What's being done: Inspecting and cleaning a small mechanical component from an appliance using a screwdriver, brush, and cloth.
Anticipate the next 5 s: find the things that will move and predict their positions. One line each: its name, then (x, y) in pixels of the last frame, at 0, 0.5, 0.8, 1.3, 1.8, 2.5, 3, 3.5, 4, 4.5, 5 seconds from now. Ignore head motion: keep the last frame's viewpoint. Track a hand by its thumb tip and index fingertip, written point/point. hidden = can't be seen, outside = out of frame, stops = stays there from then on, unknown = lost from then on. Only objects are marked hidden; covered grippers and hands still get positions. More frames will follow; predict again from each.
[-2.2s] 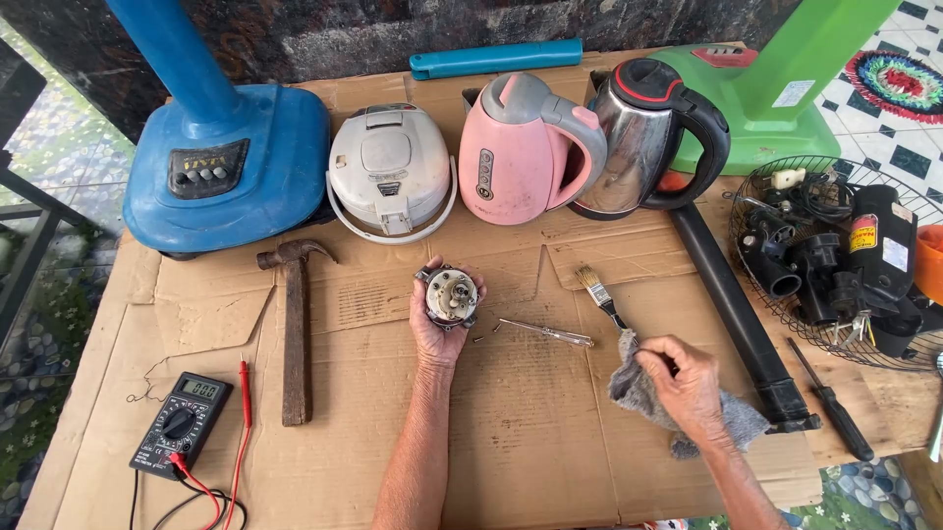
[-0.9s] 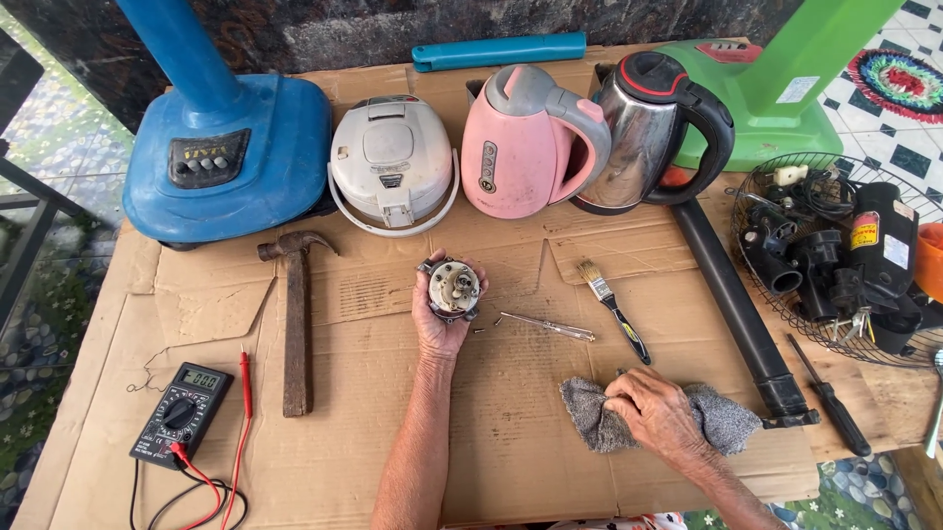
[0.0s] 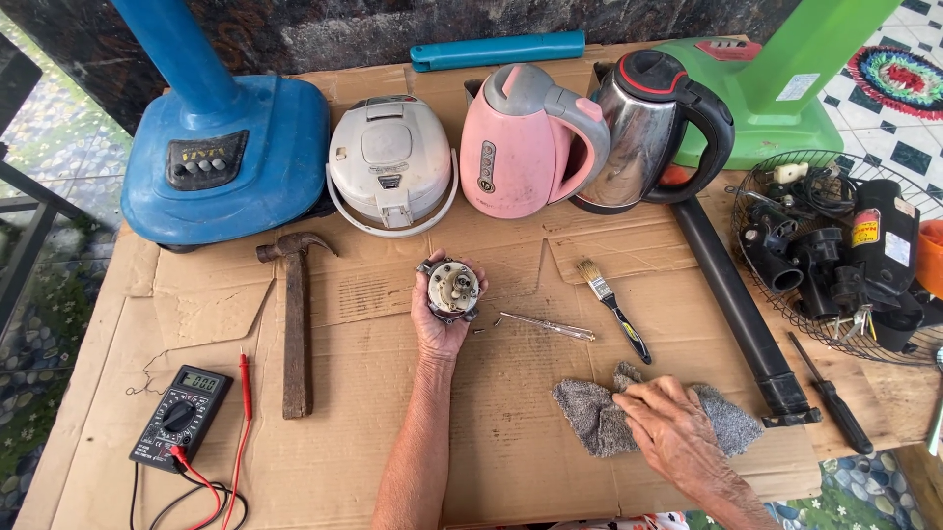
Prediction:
clear-handled tester screwdriver: (550, 324) (550, 324) (550, 324) (550, 324) (550, 324) (561, 311) (545, 305) (475, 312) (451, 316) (472, 301) (526, 258)
right hand: (628, 421)/(618, 393) (620, 401)/(636, 407) (636, 398)/(632, 404) (631, 409)/(627, 409) (591, 353)/(594, 329) (591, 313)/(593, 304) (598, 286)/(603, 262) (538, 273)/(541, 248) (514, 267)/(511, 246) (540, 257)/(540, 238) (545, 255)/(554, 241)

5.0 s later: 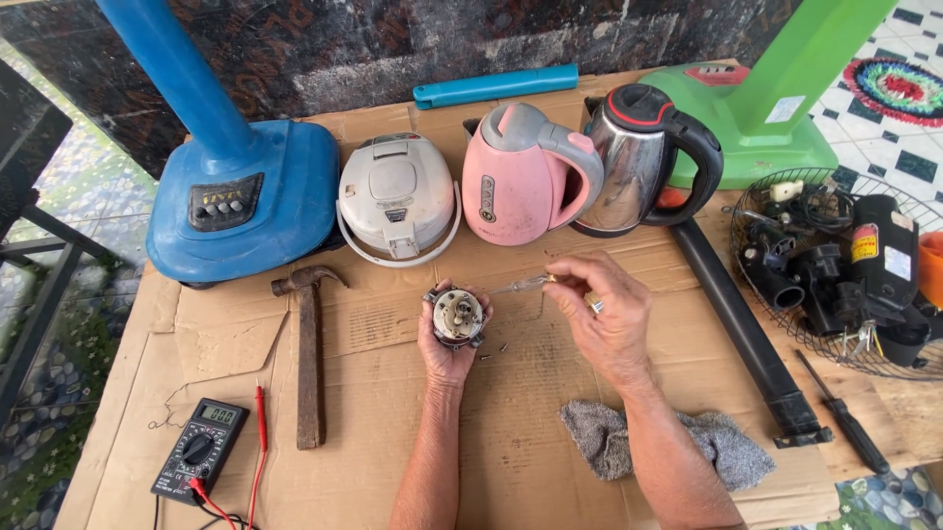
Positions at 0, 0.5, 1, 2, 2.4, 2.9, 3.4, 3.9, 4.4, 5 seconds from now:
clear-handled tester screwdriver: (523, 284) (530, 293) (530, 300) (531, 296) (532, 302) (549, 299) (529, 295) (521, 299) stops
right hand: (541, 281)/(549, 267) (526, 287)/(527, 280) (527, 301)/(525, 290) (527, 296)/(523, 291) (533, 299)/(528, 290) (555, 291)/(555, 279) (550, 283)/(555, 267) (537, 289)/(542, 274) (535, 289)/(541, 274) (531, 290)/(535, 276)

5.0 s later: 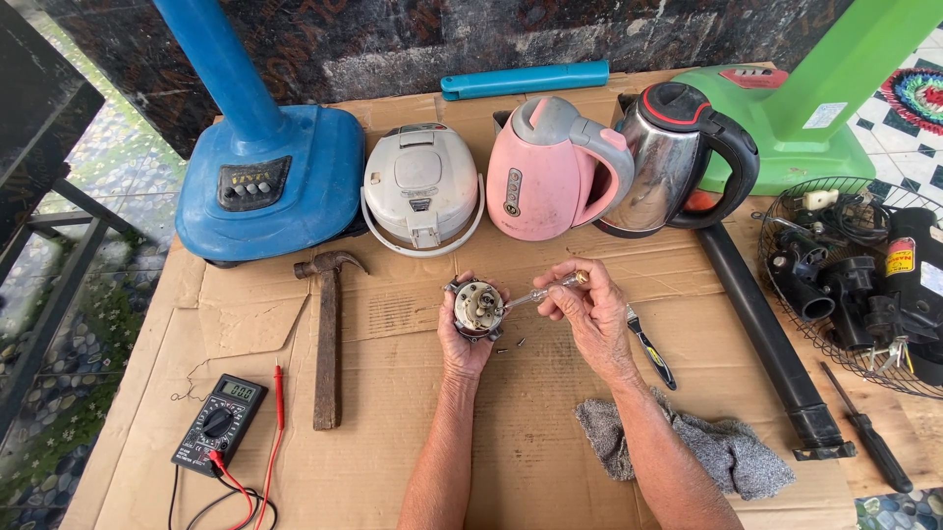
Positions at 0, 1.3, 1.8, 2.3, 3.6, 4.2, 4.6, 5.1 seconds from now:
clear-handled tester screwdriver: (539, 294) (516, 295) (499, 293) (514, 298) (518, 309) (522, 302) (523, 299) (516, 295)
right hand: (554, 286)/(559, 272) (526, 289)/(513, 269) (500, 292)/(497, 273) (518, 295)/(509, 282) (506, 309)/(526, 301) (532, 300)/(522, 279) (517, 295)/(528, 283) (506, 297)/(506, 280)

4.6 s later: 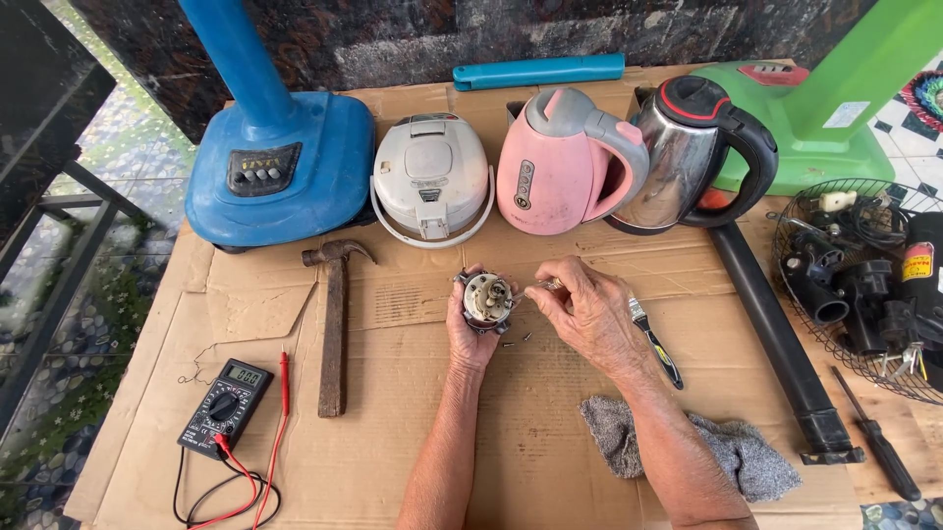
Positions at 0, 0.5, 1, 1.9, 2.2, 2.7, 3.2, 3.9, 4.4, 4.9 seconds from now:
clear-handled tester screwdriver: (535, 290) (529, 286) (520, 283) (531, 278) (539, 275) (522, 279) (515, 277) (542, 271) (538, 274) (532, 265)
right hand: (530, 286)/(541, 275) (519, 288)/(519, 271) (509, 286)/(503, 274) (526, 267)/(521, 250) (540, 276)/(523, 258) (517, 283)/(514, 274) (502, 283)/(521, 267) (530, 272)/(540, 263) (534, 283)/(531, 269) (518, 264)/(531, 248)

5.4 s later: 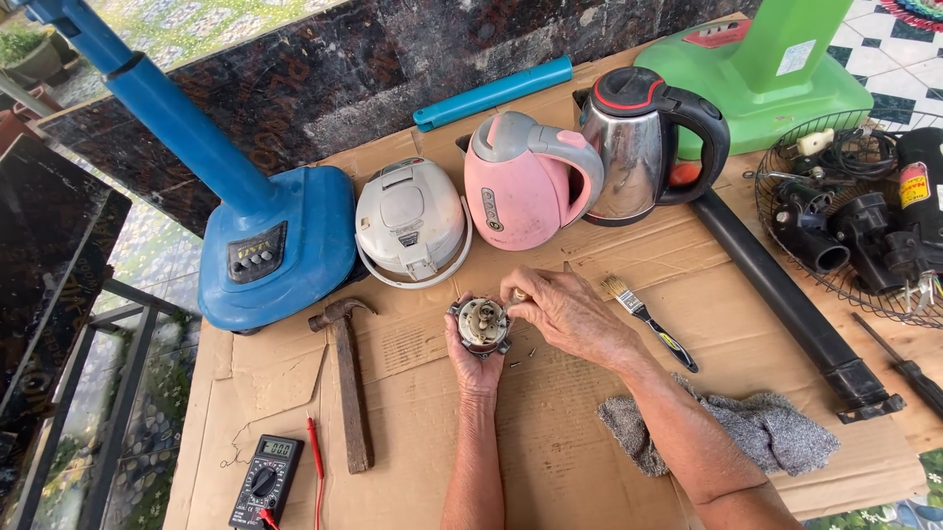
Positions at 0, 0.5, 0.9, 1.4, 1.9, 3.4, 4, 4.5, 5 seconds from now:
clear-handled tester screwdriver: (513, 302) (518, 299) (514, 304) (513, 300) (517, 297) (514, 300) (513, 299) (520, 314) (533, 326)
right hand: (507, 310)/(510, 295) (504, 299)/(514, 293) (504, 307)/(503, 297) (509, 301)/(501, 282) (506, 292)/(516, 285) (525, 293)/(515, 279) (516, 293)/(522, 288) (540, 315)/(550, 317) (560, 336)/(568, 332)

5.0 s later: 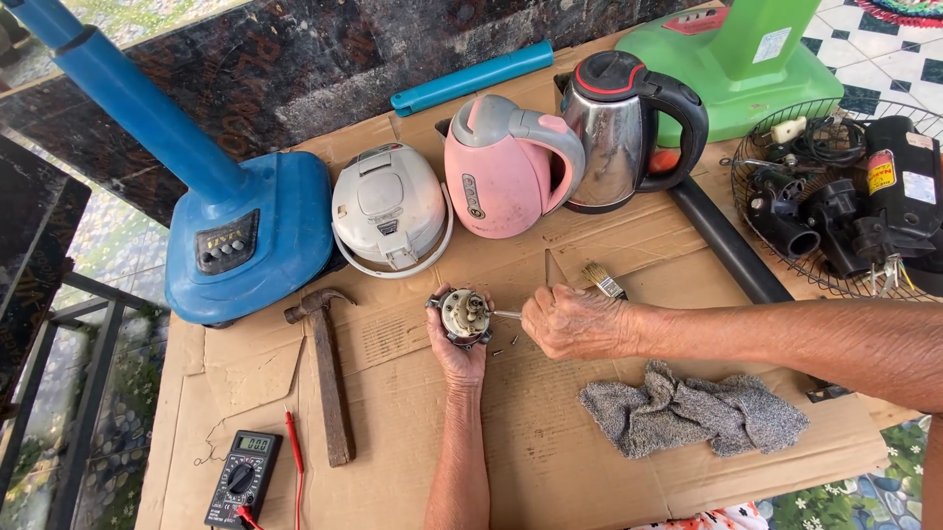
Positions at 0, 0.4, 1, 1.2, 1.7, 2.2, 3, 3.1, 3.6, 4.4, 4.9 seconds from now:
clear-handled tester screwdriver: (514, 315) (524, 315) (508, 310) (505, 313) (539, 304) (517, 308) (529, 304) (516, 308) (507, 306) (501, 311) (500, 308)
right hand: (541, 325)/(549, 321) (533, 320)/(562, 337) (524, 320)/(533, 311) (528, 328)/(534, 319) (543, 298)/(557, 310) (534, 319)/(538, 308) (539, 317)/(546, 308) (544, 306)/(533, 299) (536, 306)/(550, 308) (522, 315)/(523, 311) (524, 310)/(531, 310)

